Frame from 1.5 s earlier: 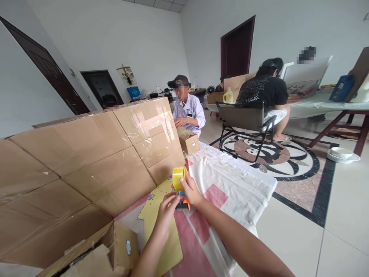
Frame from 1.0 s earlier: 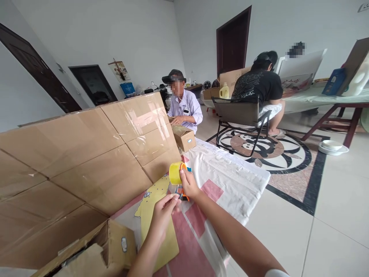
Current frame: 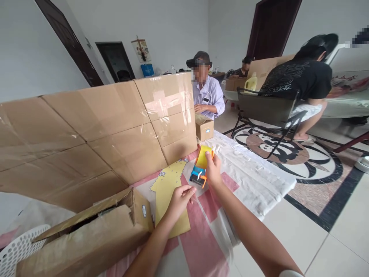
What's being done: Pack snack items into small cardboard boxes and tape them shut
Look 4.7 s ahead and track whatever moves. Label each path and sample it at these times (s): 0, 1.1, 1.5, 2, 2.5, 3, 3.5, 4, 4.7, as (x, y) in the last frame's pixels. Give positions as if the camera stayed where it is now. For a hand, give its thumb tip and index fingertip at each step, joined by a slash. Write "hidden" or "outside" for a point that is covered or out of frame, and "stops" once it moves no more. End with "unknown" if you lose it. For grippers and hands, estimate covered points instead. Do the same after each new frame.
long cardboard box: (92, 237) (92, 237) (92, 237) (92, 237) (92, 237) (99, 238) (108, 237) (108, 236) (101, 239)
strip of clear tape: (194, 190) (192, 190) (190, 189) (161, 219) (130, 243) (65, 228) (56, 244) (65, 240) (82, 237)
left hand: (198, 187)/(197, 194) (193, 187)/(193, 195) (188, 181)/(191, 183) (156, 220)/(146, 196) (106, 253)/(88, 226) (69, 259)/(8, 252) (67, 264)/(48, 247) (70, 262)/(51, 245) (78, 260)/(63, 234)
right hand: (206, 151)/(204, 155) (206, 150)/(204, 158) (202, 154)/(200, 157) (158, 228)/(160, 219) (123, 245)/(107, 244) (51, 232)/(52, 217) (30, 242)/(24, 236) (55, 231)/(50, 234) (64, 224)/(72, 207)

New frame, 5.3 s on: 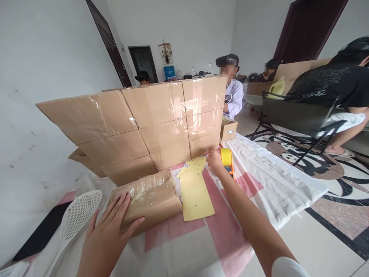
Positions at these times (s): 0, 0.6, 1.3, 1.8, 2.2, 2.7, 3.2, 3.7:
long cardboard box: (146, 202) (146, 200) (146, 200) (146, 198) (146, 197) (144, 200) (144, 204) (194, 168)
small white label sticker: hidden (206, 155) (187, 175) (176, 192) (176, 190) (175, 188) (178, 199) hidden
left hand: (139, 216)/(130, 194) (138, 218)/(128, 195) (138, 217)/(130, 191) (137, 215)/(131, 192) (138, 212)/(131, 191) (134, 216)/(129, 192) (130, 222)/(130, 198) unknown

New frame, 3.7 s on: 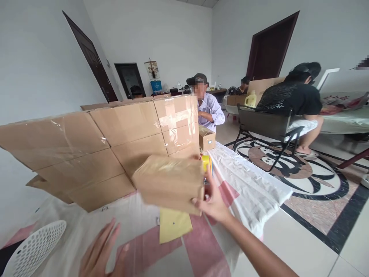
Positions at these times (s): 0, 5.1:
long cardboard box: (170, 183) (208, 146)

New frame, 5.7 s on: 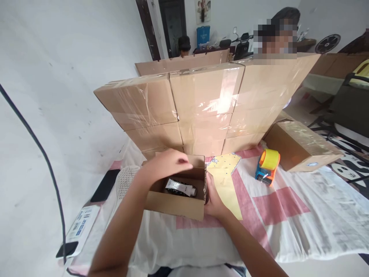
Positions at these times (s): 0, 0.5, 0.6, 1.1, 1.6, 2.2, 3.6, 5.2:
orange and blue tape dispenser with yellow roll: (268, 166) (268, 166) (268, 166) (268, 166) (268, 166) (259, 168) (233, 177) (242, 173)
small cardboard box: (176, 189) (176, 194) (175, 197) (178, 190) (178, 188) (178, 183) stops
left hand: (187, 168)/(183, 171) (157, 225)/(160, 194) (155, 219)/(155, 193) (172, 192)/(172, 186) (182, 202)/(174, 188) (186, 194)/(178, 179) (236, 192)/(236, 199) (238, 204)/(234, 217)
right hand: (191, 208)/(205, 171) (207, 188)/(204, 177) (205, 185)/(207, 173) (205, 188)/(196, 184) (219, 190)/(221, 173) (258, 154)/(255, 156) (236, 169)/(226, 174) (252, 156)/(241, 161)

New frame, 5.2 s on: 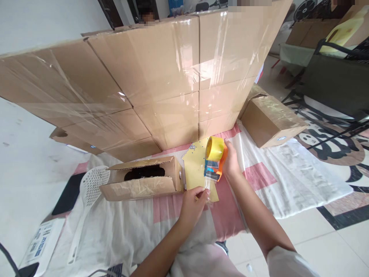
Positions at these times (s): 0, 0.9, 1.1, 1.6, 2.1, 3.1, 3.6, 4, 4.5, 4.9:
orange and blue tape dispenser with yellow roll: (215, 158) (210, 172) (211, 174) (217, 155) (209, 172) (229, 153) (223, 156) (212, 160) stops
small cardboard box: (144, 179) (144, 179) (144, 179) (144, 179) (144, 179) (144, 179) (144, 179) (144, 179) (147, 183) (156, 178)
strip of clear tape: (208, 189) hidden hidden (206, 187) (212, 200) (208, 189) (211, 201) (178, 206) (167, 194) (76, 242)
left hand: (211, 190)/(208, 203) (206, 193)/(207, 203) (208, 195)/(210, 204) (205, 188)/(205, 197) (212, 194)/(216, 198) (206, 186)/(210, 189) (208, 201)/(213, 199) (181, 213)/(168, 183) (136, 202)/(126, 183) (143, 193)/(127, 172)
right hand: (224, 139)/(214, 145) (204, 151)/(204, 156) (206, 151)/(203, 157) (217, 142)/(215, 145) (204, 151)/(198, 155) (235, 135)/(233, 140) (230, 139)/(235, 148) (180, 205)/(182, 199) (167, 184)/(175, 191) (76, 222)/(111, 217)

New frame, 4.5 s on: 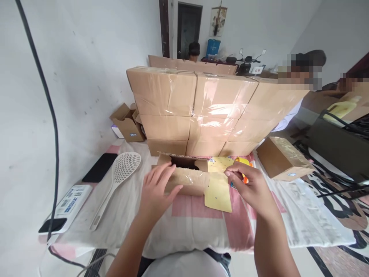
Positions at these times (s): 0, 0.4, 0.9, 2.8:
strip of clear tape: (226, 178) (189, 181) (162, 172) (168, 175)
left hand: (182, 184)/(178, 168) (179, 182)/(175, 161) (181, 184)/(171, 170) (164, 187)/(163, 177)
right hand: (226, 171)/(227, 179) (191, 170)/(199, 177) (164, 162)/(173, 166) (228, 157)/(224, 158)

